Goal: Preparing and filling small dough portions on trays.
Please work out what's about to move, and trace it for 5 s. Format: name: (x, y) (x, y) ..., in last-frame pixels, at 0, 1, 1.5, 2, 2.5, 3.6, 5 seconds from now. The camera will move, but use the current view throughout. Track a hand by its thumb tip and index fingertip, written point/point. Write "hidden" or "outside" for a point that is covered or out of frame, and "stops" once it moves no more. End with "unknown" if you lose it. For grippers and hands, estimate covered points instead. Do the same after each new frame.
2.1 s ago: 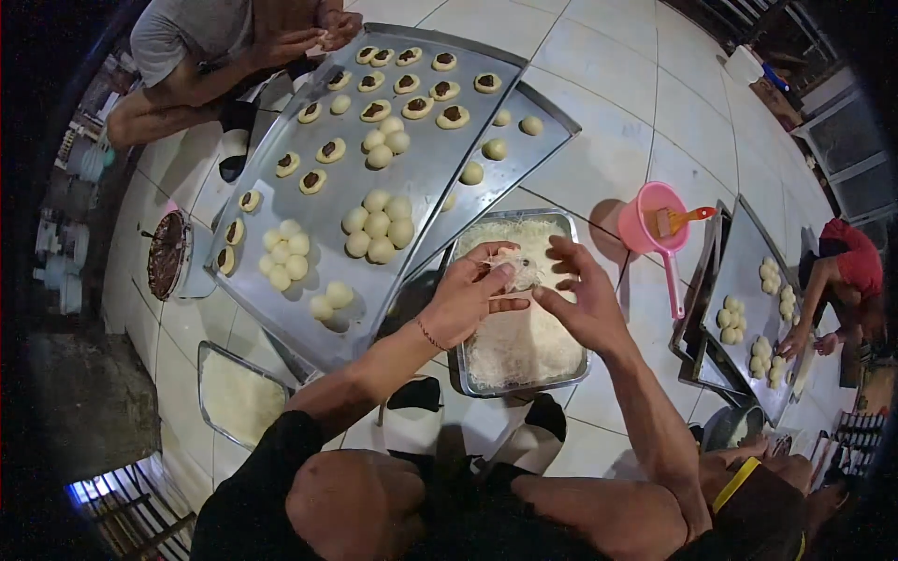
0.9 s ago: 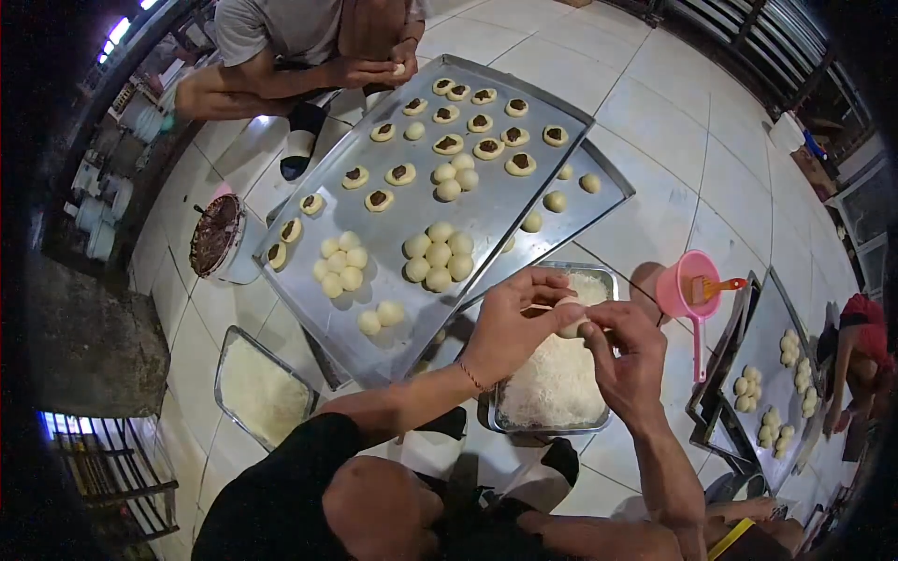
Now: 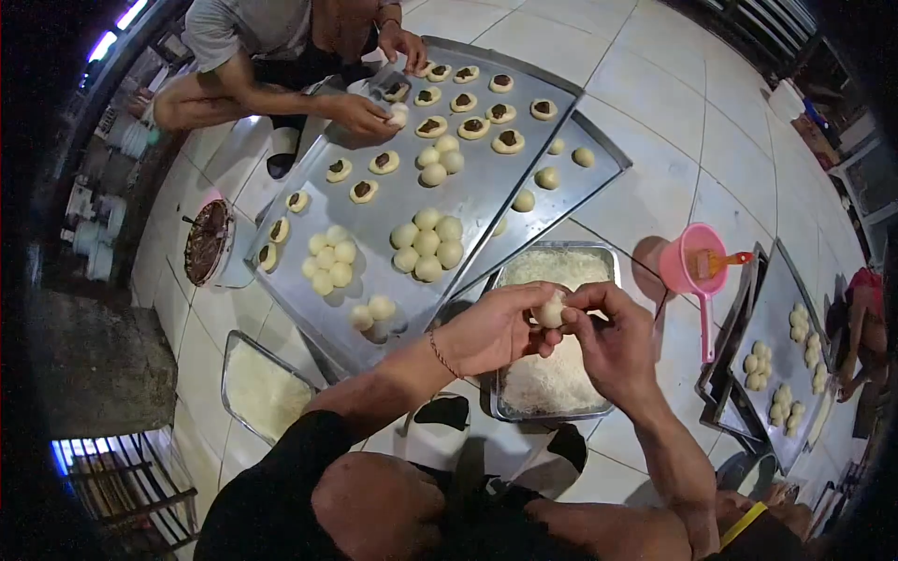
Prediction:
filled dough ball: (551, 310) (452, 180) stops
chocolate-filled dough piece: (508, 140) (501, 139) (521, 278) (524, 300) (533, 292) (546, 301) (567, 294)
left hand: (547, 294)/(568, 296) (476, 182)/(435, 150) (490, 240)/(536, 255) (493, 270)/(523, 285) (501, 260)/(532, 274) (540, 311)/(555, 282) (556, 308)/(560, 260)
right hand: (567, 326)/(563, 308) (516, 135)/(513, 126) (585, 281)/(577, 259) (593, 320)/(588, 305) (611, 326)/(603, 315) (576, 323)/(572, 309) (595, 304)/(590, 294)

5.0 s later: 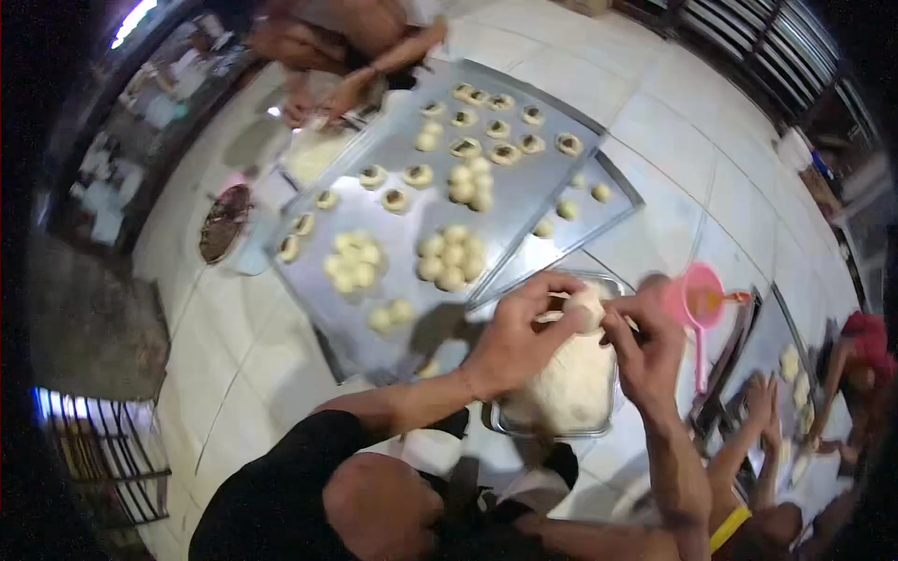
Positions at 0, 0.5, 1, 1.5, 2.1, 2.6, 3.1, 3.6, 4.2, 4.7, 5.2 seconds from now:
chocolate-filled dough piece: (585, 310) (561, 305) (513, 190) (493, 196) hidden hidden hidden hidden hidden hidden hidden
chocolate-filled dough piece: (504, 153) (504, 153) (504, 153) (504, 153) (504, 153) (504, 153) (533, 139) (557, 304) (569, 314) (595, 312) (604, 316)
left hand: (572, 323)/(579, 282) (559, 300)/(573, 294) (463, 221)/(470, 217) (486, 157)/(476, 150) (496, 126)/(494, 127) (496, 167)/(480, 164) (521, 140)/(524, 123) (541, 291)/(558, 292) (569, 314)/(583, 293) (575, 319)/(603, 253) (593, 315)/(592, 253)
right hand: (607, 323)/(603, 313) (577, 308)/(576, 300) (518, 194)/(519, 197) (592, 253)/(594, 246) (600, 333)/(605, 314) (605, 335)/(607, 316) (614, 324)/(622, 300) (599, 321)/(596, 308) (583, 338)/(590, 312) (596, 338)/(604, 325) (606, 335)/(612, 326)

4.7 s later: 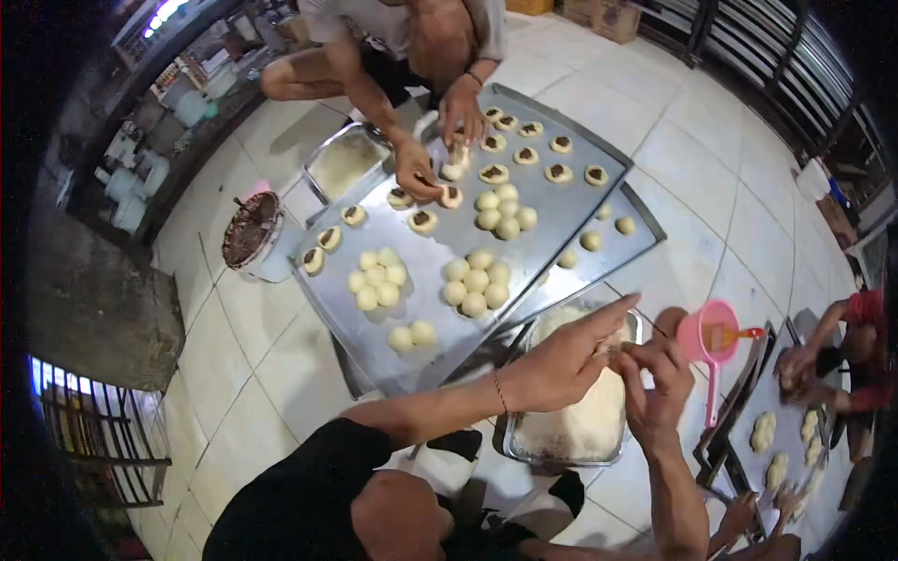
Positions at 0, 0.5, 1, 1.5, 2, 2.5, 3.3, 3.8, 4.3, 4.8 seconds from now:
chocolate-filled dough piece: (615, 345) (623, 349) (617, 339) (607, 332) (558, 288) (563, 215) hidden hidden hidden hidden
chocolate-filled dough piece: (494, 174) (494, 174) (494, 174) (494, 174) (494, 174) (494, 174) (494, 174) (494, 174) (502, 175) (562, 301)
cluster of dough balls: (504, 212) (504, 212) (504, 212) (504, 212) (504, 212) (507, 213) (512, 215) (547, 206) stops
left hand: (595, 351)/(627, 288) (613, 349)/(616, 288) (615, 355)/(620, 313) (603, 336)/(609, 299) (543, 266)/(563, 273) (507, 202)/(511, 193) (518, 209)/(525, 203) (512, 202)/(506, 185) (495, 177)/(494, 173) (539, 286)/(561, 291)
right hand: (614, 370)/(622, 358) (624, 367)/(631, 359) (634, 366)/(634, 352) (624, 344)/(625, 333) (566, 277)/(569, 271) (559, 215)/(559, 209) (535, 233)/(534, 191) (597, 243)/(594, 191) (609, 363)/(611, 343) (613, 393)/(614, 384)

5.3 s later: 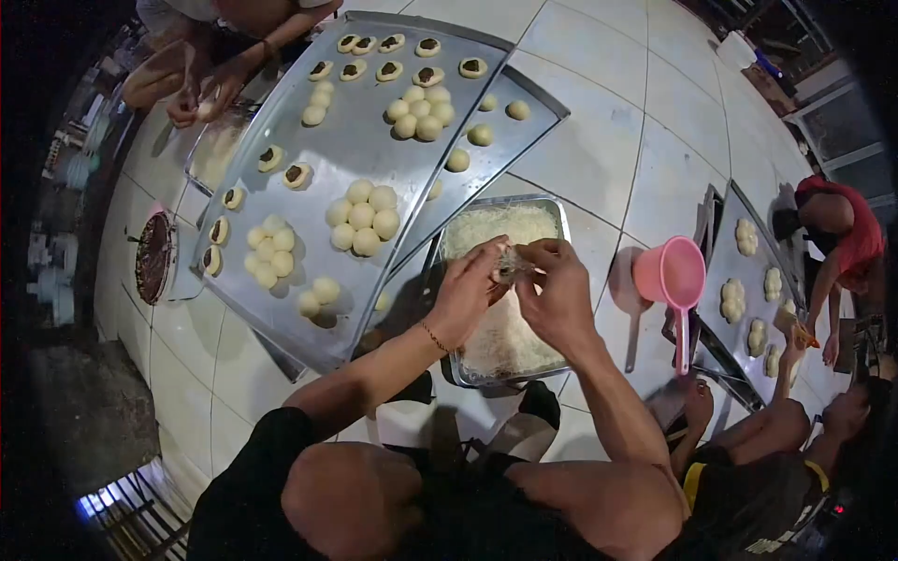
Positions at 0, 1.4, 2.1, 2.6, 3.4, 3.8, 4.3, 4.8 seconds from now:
chocolate-filled dough piece: (508, 264) (532, 274) (535, 276) (468, 277) hidden hidden hidden hidden
chocolate-filled dough piece: (296, 175) (296, 175) (296, 175) (296, 175) (296, 175) (292, 177) (379, 163) (510, 264)
left hand: (490, 249)/(505, 242) (526, 278)/(530, 224) (523, 285)/(534, 259) (464, 262)/(486, 261) (331, 104)/(308, 95) (277, 197)/(278, 183) (356, 167)/(379, 151) (506, 267)/(509, 252)
right hand: (522, 278)/(521, 251) (540, 277)/(538, 259) (555, 271)/(551, 268) (485, 284)/(480, 261) (541, 262)/(538, 252) (553, 287)/(555, 266) (541, 295)/(546, 267) (514, 279)/(515, 253)

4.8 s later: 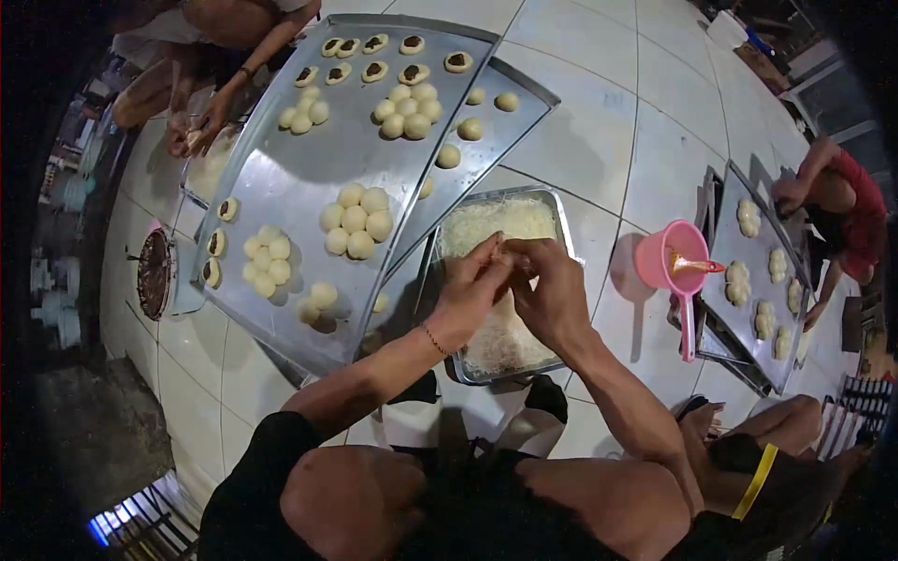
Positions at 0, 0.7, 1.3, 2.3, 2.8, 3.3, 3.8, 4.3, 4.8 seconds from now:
chocolate-filled dough piece: (508, 258) (510, 281) (526, 275) (525, 276) (466, 244) (346, 87) (311, 112) stops
chocolate-filled dough piece: (210, 272) (210, 272) (210, 272) (210, 272) (210, 272) (210, 272) (210, 272) (210, 272) (222, 215)
left hand: (504, 262)/(507, 246) (496, 290)/(523, 244) (522, 283)/(514, 217) (514, 273)/(538, 261) (437, 236)/(486, 224) (378, 290)/(404, 225) (322, 267)/(354, 222) (230, 287)/(212, 285) (206, 231)/(206, 208)
right hand: (513, 273)/(513, 246) (525, 280)/(525, 264) (543, 275)/(543, 267) (531, 294)/(533, 279) (481, 263)/(480, 226) (355, 70)/(358, 77) (352, 76)/(351, 65) (580, 205)/(570, 195) (552, 298)/(552, 285)

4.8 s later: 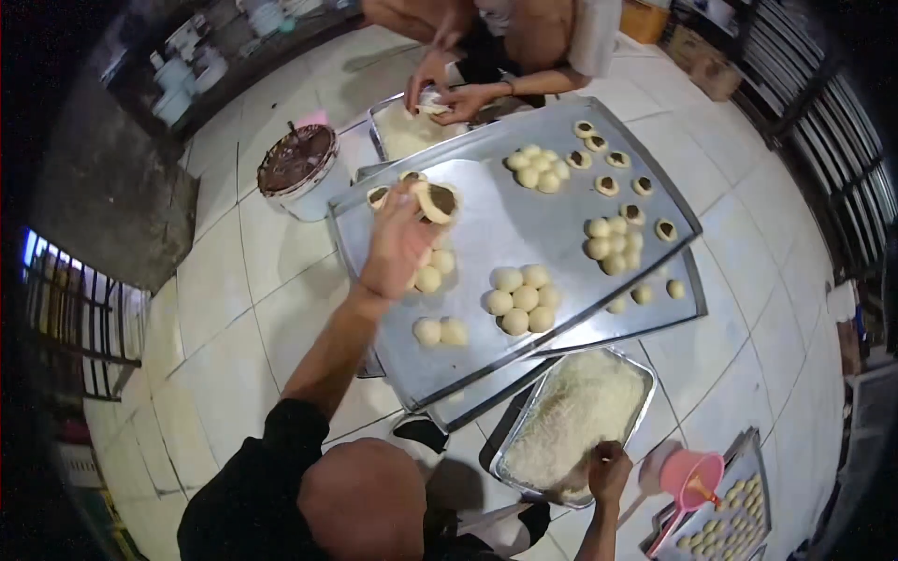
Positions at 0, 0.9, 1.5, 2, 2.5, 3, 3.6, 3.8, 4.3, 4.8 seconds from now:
chocolate-filled dough piece: (438, 202) (581, 421) (584, 435) (585, 434) (588, 449) (595, 448) (594, 455) (592, 444) (566, 435) (454, 203)
left hand: (410, 198)/(423, 178) (573, 398)/(583, 408) (572, 433)/(593, 420) (570, 431)/(598, 386) (587, 451)/(602, 413) (587, 455)/(603, 424) (596, 451)/(602, 444) (590, 438)/(596, 445) (569, 426)/(585, 430) (446, 202)/(449, 181)
right hand: (593, 455)/(600, 445) (600, 454)/(606, 434) (583, 455)/(595, 440) (582, 455)/(590, 449) (600, 459)/(603, 457) (604, 458)/(610, 451) (603, 458)/(606, 452) (597, 458)/(602, 449) (578, 464)/(581, 448) (587, 481)/(588, 463)

